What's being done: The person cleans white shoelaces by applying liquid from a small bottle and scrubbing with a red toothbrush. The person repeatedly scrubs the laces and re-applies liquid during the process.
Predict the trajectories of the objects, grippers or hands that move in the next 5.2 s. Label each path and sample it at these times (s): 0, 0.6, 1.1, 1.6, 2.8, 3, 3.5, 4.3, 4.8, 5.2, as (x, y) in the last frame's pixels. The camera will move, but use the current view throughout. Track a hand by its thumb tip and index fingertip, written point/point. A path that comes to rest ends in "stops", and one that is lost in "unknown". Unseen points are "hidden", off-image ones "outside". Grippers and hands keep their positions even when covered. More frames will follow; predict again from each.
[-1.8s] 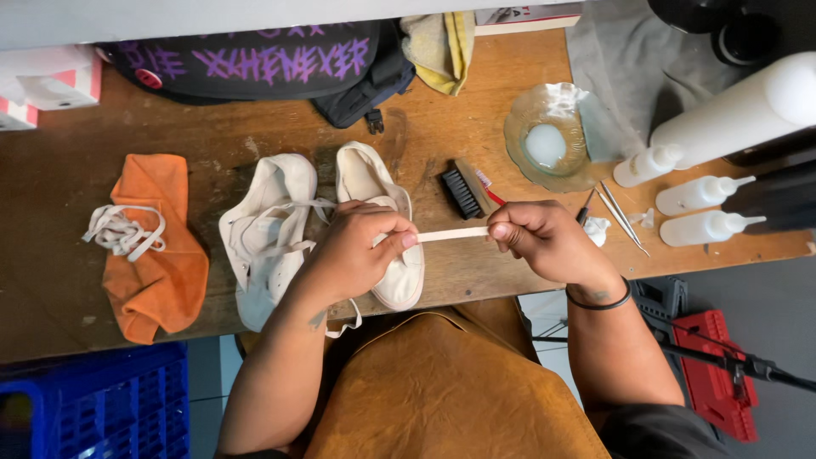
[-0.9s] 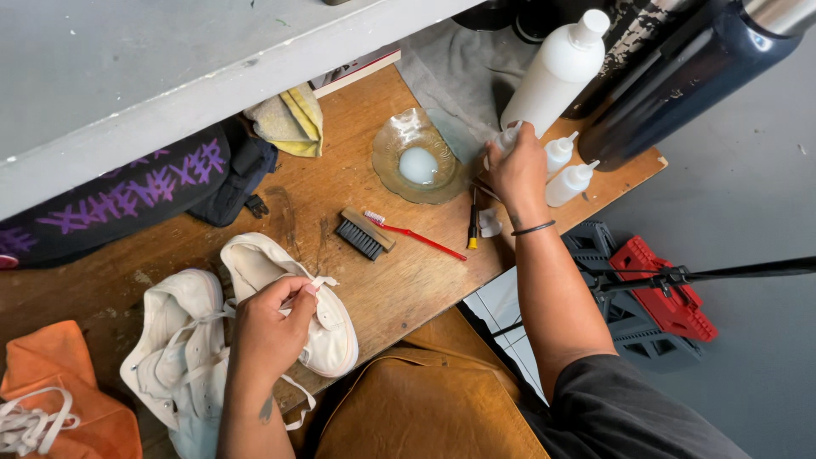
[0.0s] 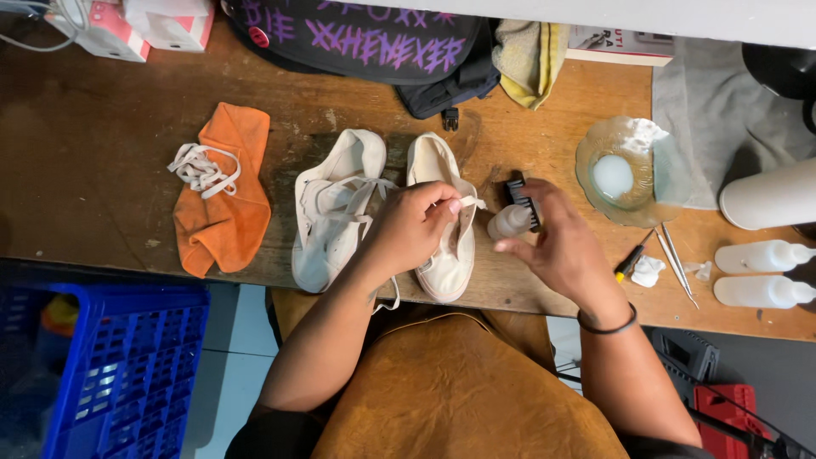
white shoelace: (467, 201) (490, 248) (505, 243) (498, 248) (490, 268) (493, 270) (497, 265) (495, 235) (503, 242) (501, 241)
small squeeze bottle: (510, 222) (527, 224) (527, 224) (527, 224) (527, 224) (527, 224) (527, 224) (552, 229) (563, 223) (574, 220)
left hand: (454, 205)/(461, 205) (475, 242)/(468, 253) (461, 237)/(458, 243) (457, 239)/(457, 248) (476, 267)/(479, 268) (478, 269)/(482, 270) (484, 263)/(488, 265) (487, 240)/(495, 232) (496, 247)/(506, 237) (495, 246)/(506, 236)
right hand: (495, 246)/(522, 192) (548, 255)/(548, 271) (658, 263)/(661, 281) (623, 277)/(618, 287) (526, 284)/(518, 284) (539, 278)/(533, 279) (546, 267)/(541, 263) (538, 239)/(534, 210) (561, 229)/(536, 214) (565, 224)/(539, 218)

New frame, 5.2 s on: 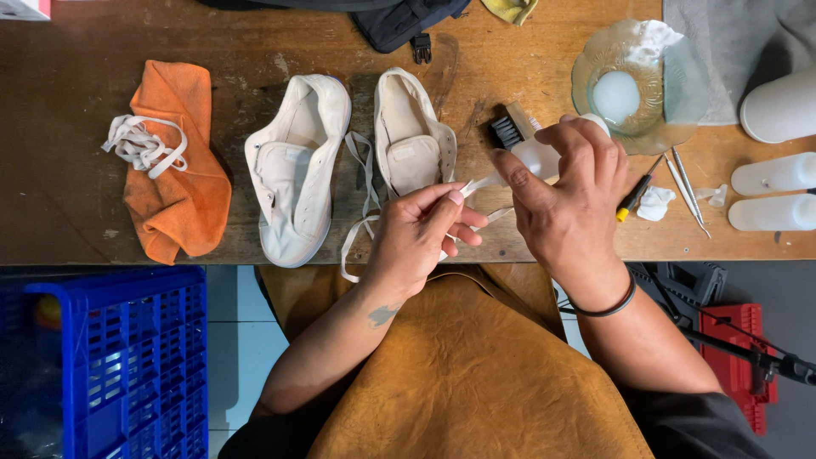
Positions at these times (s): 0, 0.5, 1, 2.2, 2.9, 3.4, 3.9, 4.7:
small squeeze bottle: (541, 156) (542, 156) (542, 154) (541, 155) (543, 154) (532, 146) (489, 130) (485, 133)
red toothbrush: (571, 172) (571, 172) (571, 172) (571, 172) (571, 172) (571, 172) (571, 172) (604, 166)
right hand: (530, 161)/(499, 159) (533, 161)/(498, 153) (536, 157)/(499, 154) (533, 160)/(493, 152) (525, 155)/(492, 155) (531, 156)/(492, 147) (467, 148)/(491, 113) (622, 184)/(623, 173)

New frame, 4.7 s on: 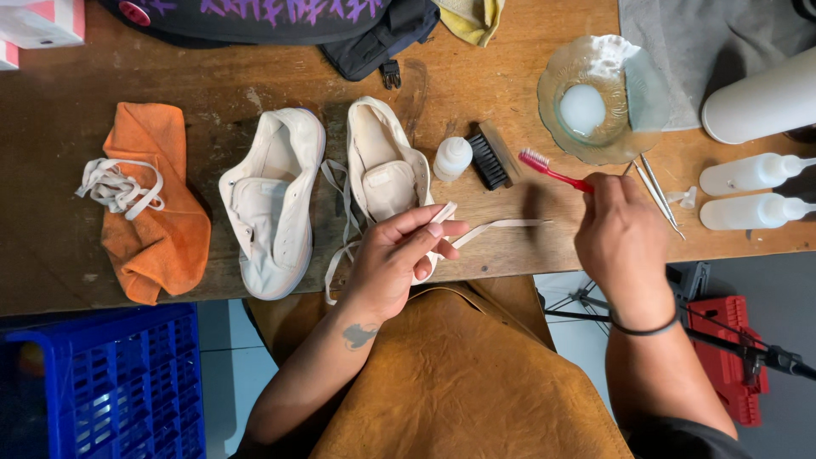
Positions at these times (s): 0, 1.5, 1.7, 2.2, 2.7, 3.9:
white shoelace: (445, 213) (467, 237) (465, 252) (470, 255) (475, 269) (469, 293)
red toothbrush: (571, 181) (501, 234) (517, 213) (528, 202) (549, 242) (538, 233)
left hand: (441, 227)/(450, 207) (463, 272)/(482, 233) (460, 273)/(480, 231) (463, 282)/(480, 242) (460, 282)/(485, 275) (465, 302)/(482, 313)
right hand: (592, 195)/(592, 184) (521, 189)/(531, 220) (546, 173)/(552, 203) (561, 190)/(521, 215) (499, 253)/(496, 253) (569, 228)/(510, 241)

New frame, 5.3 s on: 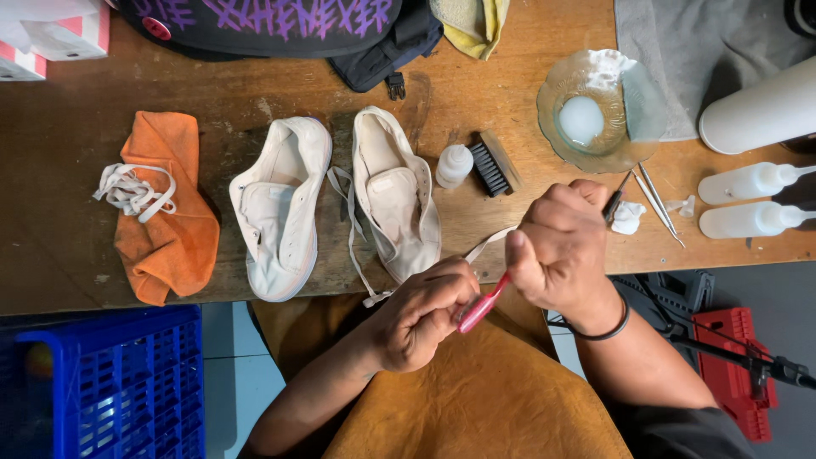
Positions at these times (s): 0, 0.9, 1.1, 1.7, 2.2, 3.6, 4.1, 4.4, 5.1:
white shoelace: (473, 255) (472, 256) (472, 256) (472, 255) (458, 284) (472, 285) stops
red toothbrush: (497, 289) (500, 276) (499, 274) (502, 263) (505, 253) (517, 252) (524, 243) (529, 229) (534, 229)
left hand: (464, 303)/(462, 327) (457, 295)/(457, 321) (454, 292)/(455, 320) (455, 312)/(445, 311) (451, 311)/(436, 306) (448, 326)/(504, 288) (444, 321)/(506, 284) (447, 318)/(504, 286) (461, 314)/(498, 296)
right hand: (511, 234)/(531, 267) (515, 220)/(527, 256) (512, 220)/(527, 255) (517, 213)/(536, 247) (523, 204)/(537, 240) (542, 195)/(561, 229) (555, 186)/(576, 220) (560, 174)/(582, 211) (565, 171)/(586, 210)

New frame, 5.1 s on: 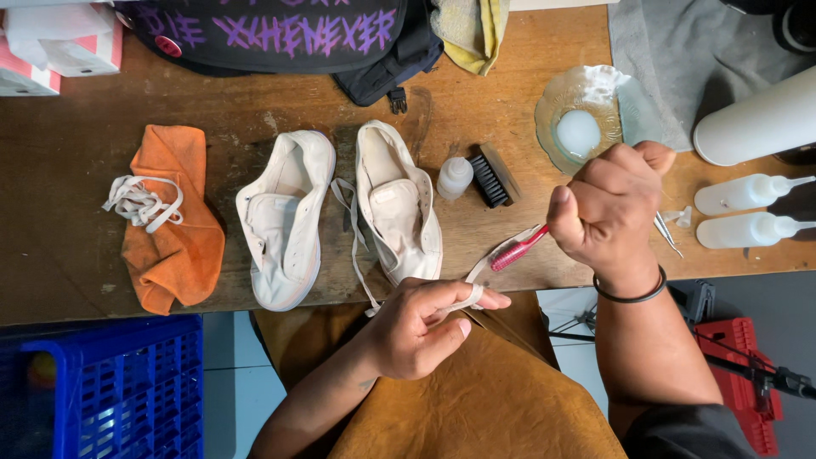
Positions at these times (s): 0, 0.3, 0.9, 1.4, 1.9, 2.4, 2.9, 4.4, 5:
white shoelace: (474, 295) (470, 297) (473, 289) (470, 299) (475, 300) (469, 279) (462, 296) (462, 288) (455, 288)
red toothbrush: (533, 238) (520, 260) (530, 241) (525, 262) (537, 257) (514, 279) (517, 260) (509, 251) (503, 255)
left hand: (463, 322)/(499, 304) (462, 320)/(504, 303) (448, 325)/(505, 293) (464, 322)/(501, 297) (479, 322)/(488, 317) (481, 315)/(498, 305) (469, 309)/(494, 289) (454, 309)/(499, 276) (454, 305)/(500, 275)
right hand: (563, 183)/(584, 221) (540, 205)/(562, 234) (567, 186)/(591, 224) (551, 206)/(569, 237) (570, 197)/(584, 230) (536, 226)/(554, 247) (545, 205)/(566, 239) (538, 201)/(563, 230) (528, 204)/(549, 237)

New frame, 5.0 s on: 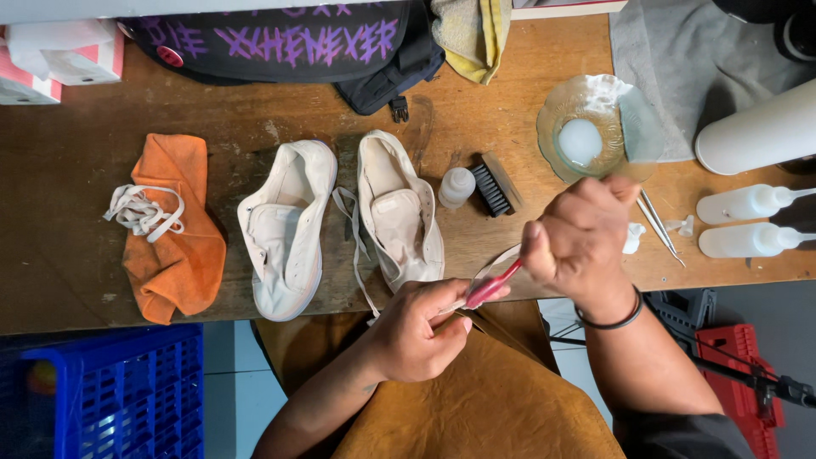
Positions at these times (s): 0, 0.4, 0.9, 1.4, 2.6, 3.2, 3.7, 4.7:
white shoelace: (459, 302) (461, 295) (460, 306) (458, 317) (472, 296) (452, 273) (439, 263) (440, 270)
small squeeze bottle: (455, 187) (455, 187) (455, 187) (455, 187) (455, 187) (456, 190) (462, 192) (482, 231)
red toothbrush: (509, 273) (522, 228) (529, 225) (555, 251) stops
left hand: (458, 319)/(504, 290) (465, 318)/(473, 311) (457, 321)/(468, 327) (451, 323)/(460, 340) (447, 310)/(461, 316) (447, 300)/(466, 277) (436, 278)/(451, 268) (438, 292)/(451, 273)
right hand: (532, 219)/(553, 251) (542, 215)/(552, 237) (545, 224)/(553, 222) (469, 319)/(455, 311) (525, 272)/(512, 273) (446, 220)/(467, 163) (456, 209)/(464, 179) (470, 241)/(451, 248)

